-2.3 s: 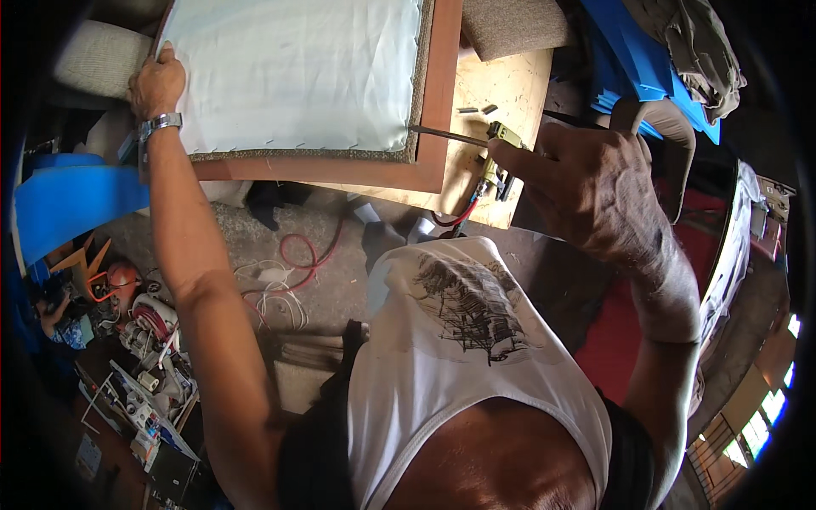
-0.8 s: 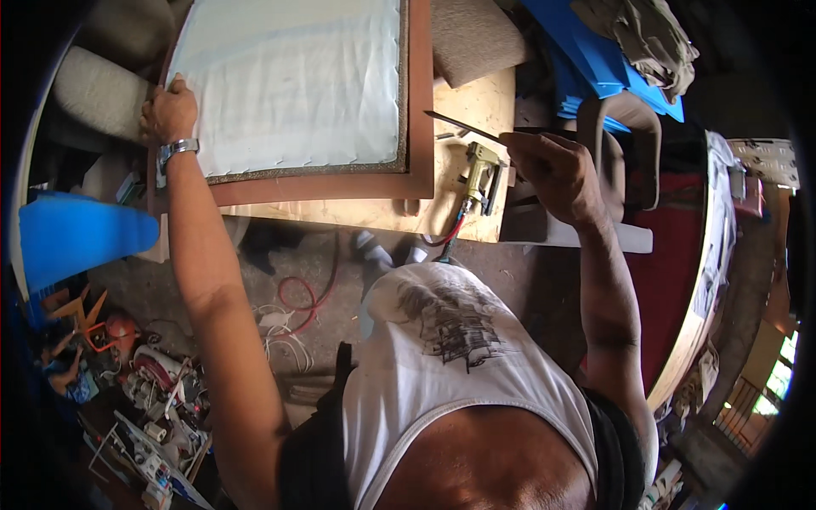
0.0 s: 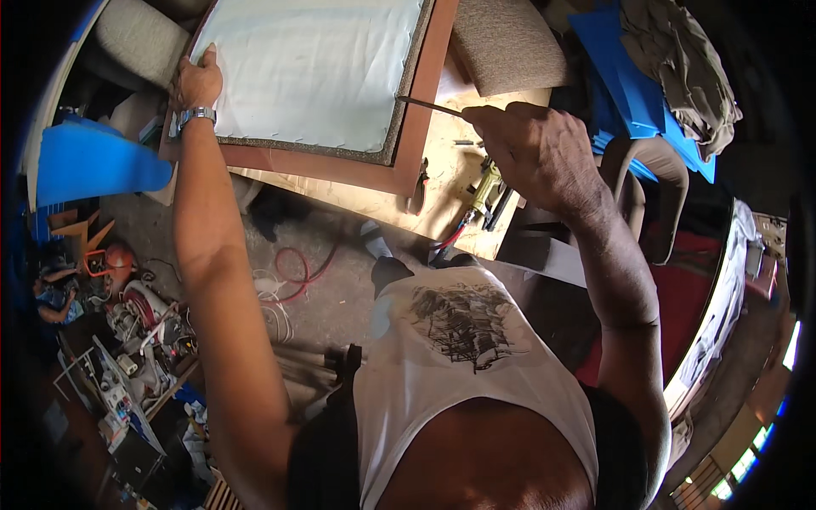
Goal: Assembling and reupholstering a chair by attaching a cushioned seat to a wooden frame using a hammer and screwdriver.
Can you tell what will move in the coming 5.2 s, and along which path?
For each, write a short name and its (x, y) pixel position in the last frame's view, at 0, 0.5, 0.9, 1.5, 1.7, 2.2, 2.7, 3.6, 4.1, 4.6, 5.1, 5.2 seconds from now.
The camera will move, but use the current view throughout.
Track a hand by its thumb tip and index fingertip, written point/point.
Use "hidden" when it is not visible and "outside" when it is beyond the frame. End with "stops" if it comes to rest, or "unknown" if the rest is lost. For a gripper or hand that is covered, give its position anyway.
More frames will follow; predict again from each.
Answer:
long flat screwdriver: (459, 113) (431, 80) (447, 93) (470, 65) (462, 61) (454, 50) (456, 58) (462, 27) (458, 22) (455, 33) (454, 42) (466, 32)
left hand: (213, 46)/(183, 56) (208, 45)/(186, 52) (207, 51)/(187, 54) (207, 48)/(190, 50) (208, 46)/(191, 49) (209, 48)/(193, 48) (210, 46)/(196, 46) (209, 31)/(185, 48) stops
right hand: (493, 134)/(489, 121) (456, 91)/(460, 82) (484, 99)/(470, 89) (499, 85)/(485, 70) (490, 77)/(479, 61) (484, 59)/(479, 45) (478, 64)/(467, 59) (489, 33)/(479, 27) (488, 31)/(476, 20) (482, 36)/(471, 36) (478, 45)/(465, 47) (487, 32)/(476, 30)

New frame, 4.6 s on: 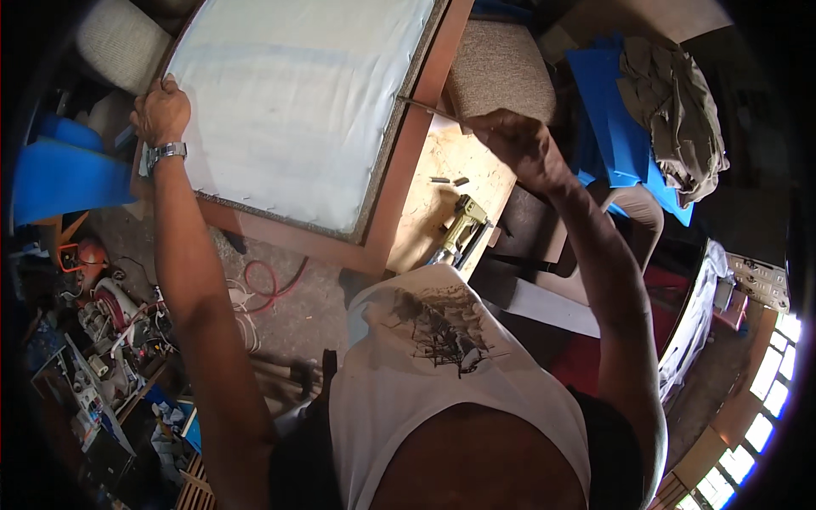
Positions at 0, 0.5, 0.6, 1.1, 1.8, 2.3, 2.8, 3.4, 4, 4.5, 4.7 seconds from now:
long flat screwdriver: (456, 120) (453, 126) (470, 122) (481, 85) (467, 53) (475, 55) (470, 72) (467, 97) (488, 44) (498, 31) (495, 19)
left hand: (169, 80)/(160, 80) (167, 82)/(157, 82) (166, 85)/(154, 86) (185, 52)/(169, 58) (184, 42)/(176, 46) (185, 41)/(176, 43) (186, 37)/(176, 44) (196, 34)/(180, 42) outside outside outside
right hand: (486, 131)/(474, 126) (479, 135)/(463, 134) (493, 128)/(481, 119) (507, 100)/(493, 84) (497, 61)/(484, 46) (502, 63)/(491, 51) (490, 83)/(478, 78) (481, 106)/(474, 101) (505, 59)/(504, 50) (519, 45)/(506, 33) (518, 34)/(508, 24)

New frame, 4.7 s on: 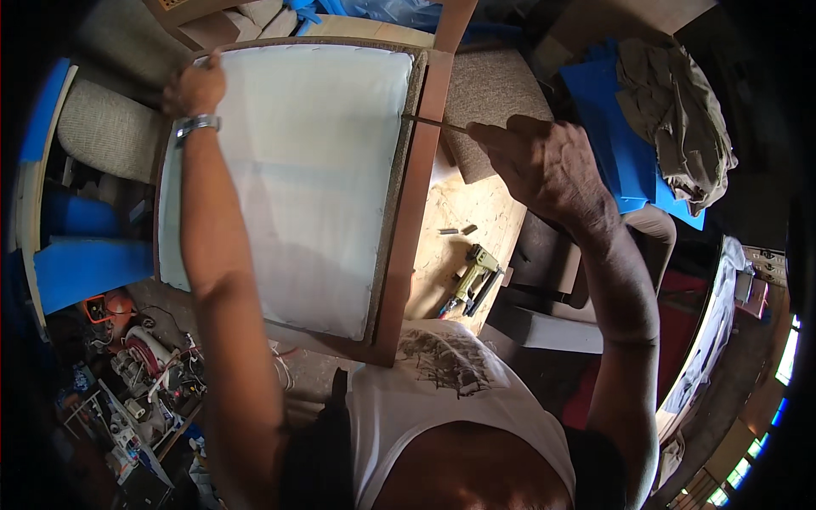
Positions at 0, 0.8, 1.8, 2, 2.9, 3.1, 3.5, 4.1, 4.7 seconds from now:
long flat screwdriver: (463, 130) (450, 120) (451, 89) (445, 83) (458, 110) (481, 88) (465, 72) (461, 68) (454, 77)
left hand: (213, 57)/(190, 72) (192, 78)/(179, 93) stops
right hand: (491, 147)/(479, 133) (474, 131)/(464, 122) (473, 97)/(468, 83) (473, 86)/(463, 68) (479, 120)/(468, 115) (502, 103)/(492, 90) (489, 84)/(482, 73) (486, 80)/(477, 71) (483, 93)/(474, 78)

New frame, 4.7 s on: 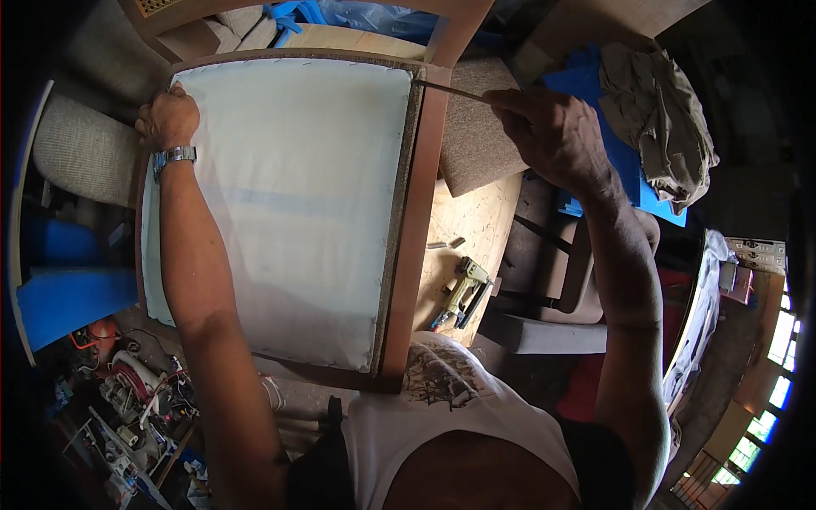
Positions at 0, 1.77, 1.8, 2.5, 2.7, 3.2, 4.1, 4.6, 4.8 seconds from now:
long flat screwdriver: (477, 97) (471, 107) (469, 109) (488, 188) (488, 183) (489, 167) (485, 149) (481, 139) (477, 143)
right hand: (506, 115)/(497, 100) (493, 121)/(483, 111) (487, 123)/(478, 113) (508, 218)/(505, 200) (508, 211)/(503, 193) (512, 191)/(505, 174) (508, 157)/(499, 147) (513, 147)/(502, 137) (502, 152)/(491, 144)

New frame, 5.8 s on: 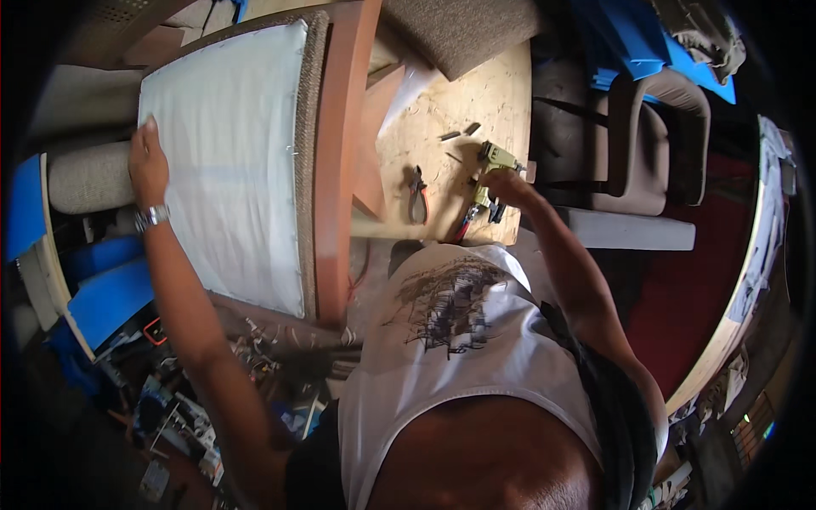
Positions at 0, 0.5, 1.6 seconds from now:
long flat screwdriver: (479, 173) (425, 135) hidden
red-handled cutting pliers: (418, 195) (408, 187) (325, 355)
left hand: (148, 128)/(147, 129) (172, 193)/(160, 184) (152, 264)/(139, 255)
right hand: (477, 178)/(483, 182) (397, 207)/(411, 199) (325, 388)/(323, 384)

